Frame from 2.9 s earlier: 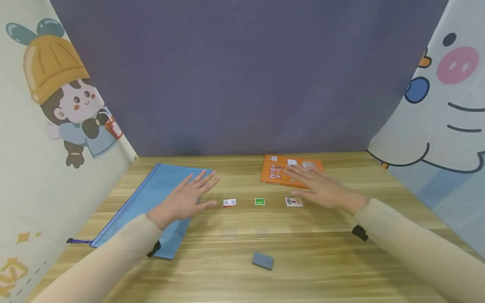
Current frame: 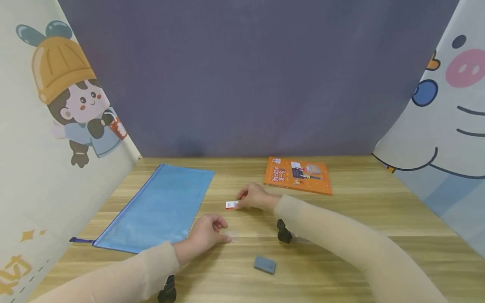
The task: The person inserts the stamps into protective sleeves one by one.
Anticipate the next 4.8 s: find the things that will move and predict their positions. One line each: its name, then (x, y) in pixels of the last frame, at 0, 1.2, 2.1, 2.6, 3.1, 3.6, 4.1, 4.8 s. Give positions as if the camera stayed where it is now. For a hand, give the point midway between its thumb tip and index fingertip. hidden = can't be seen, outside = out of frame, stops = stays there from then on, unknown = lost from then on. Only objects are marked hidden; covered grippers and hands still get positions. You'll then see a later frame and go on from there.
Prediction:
white and red stamp: (232, 205) (231, 198) (240, 180) (251, 172) (260, 168) (263, 164) (262, 166) (261, 170)
clear plastic stamp sleeve: (232, 235) (233, 235) (230, 203) (238, 183) (243, 171) (245, 170) stops
left hand: (230, 238) (231, 238) (229, 203) (238, 184) (245, 175) (249, 172) stops
right hand: (237, 205) (237, 202) (245, 181) (257, 173) (266, 170) (269, 166) (269, 167) (267, 174)

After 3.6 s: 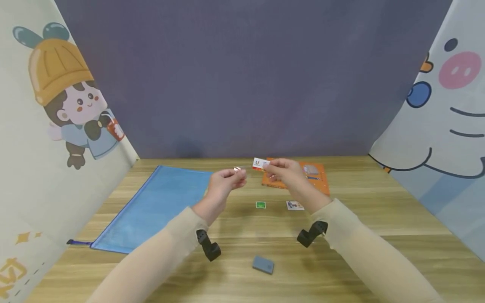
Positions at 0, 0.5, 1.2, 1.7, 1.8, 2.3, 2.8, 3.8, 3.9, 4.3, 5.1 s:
white and red stamp: (261, 165) (260, 166) (259, 171) (259, 171) (259, 171) (259, 170) (257, 171) (258, 175) stops
clear plastic stamp sleeve: (242, 171) (243, 171) (244, 170) (245, 170) (245, 170) (246, 169) (248, 171) stops
left hand: (246, 173) (249, 172) (250, 171) (250, 170) (250, 170) (251, 169) (252, 169) (257, 171) (257, 172) (258, 173) (249, 173)

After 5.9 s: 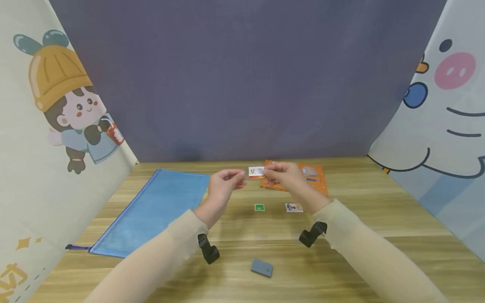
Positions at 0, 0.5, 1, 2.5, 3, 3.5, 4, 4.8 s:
white and red stamp: (256, 173) (255, 172) (255, 173) (253, 174) (251, 173) (249, 173) (246, 177) (239, 189)
clear plastic stamp sleeve: (249, 173) (249, 173) (250, 173) (250, 174) (250, 173) (248, 173) (246, 177) (239, 189)
left hand: (246, 173) (247, 173) (247, 173) (248, 173) (247, 174) (245, 173) (243, 176) (235, 189)
right hand: (265, 172) (263, 173) (263, 173) (262, 175) (261, 174) (260, 171) (255, 176) (248, 187)

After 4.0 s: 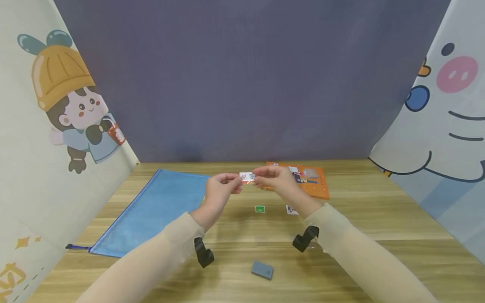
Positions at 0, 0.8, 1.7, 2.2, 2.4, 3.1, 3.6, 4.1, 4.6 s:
white and red stamp: (247, 178) (240, 190) (231, 204) (227, 212) stops
clear plastic stamp sleeve: (247, 178) (240, 190) (231, 204) (227, 212) stops
left hand: (244, 178) (236, 190) (226, 206) (224, 214) (224, 215) (224, 216) (224, 214) (246, 224) (264, 240)
right hand: (255, 177) (248, 188) (238, 204) (236, 211) (235, 213) (234, 214) (241, 206) (258, 206) (263, 212)

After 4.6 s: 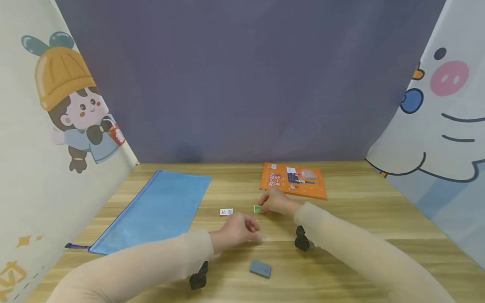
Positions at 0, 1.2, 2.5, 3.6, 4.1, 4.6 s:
green stamp: (258, 209) (257, 209) (257, 204) (263, 177) (260, 173) (258, 175)
clear plastic stamp sleeve: (261, 239) (262, 238) (260, 229) (248, 182) (247, 178) (247, 178)
left hand: (262, 238) (261, 243) (261, 227) (248, 185) (249, 181) (249, 181)
right hand: (261, 211) (260, 212) (260, 206) (266, 177) (262, 176) (259, 177)

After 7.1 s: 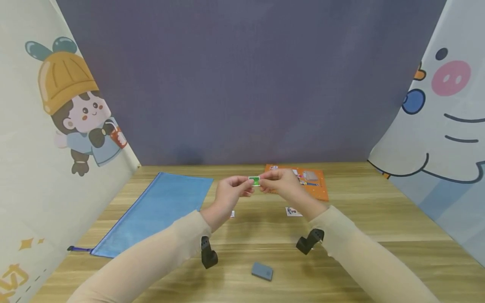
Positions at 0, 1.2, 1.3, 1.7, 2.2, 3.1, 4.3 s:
left hand: (255, 181) (257, 183) (257, 183) (252, 184) (252, 185) (252, 186) (252, 193)

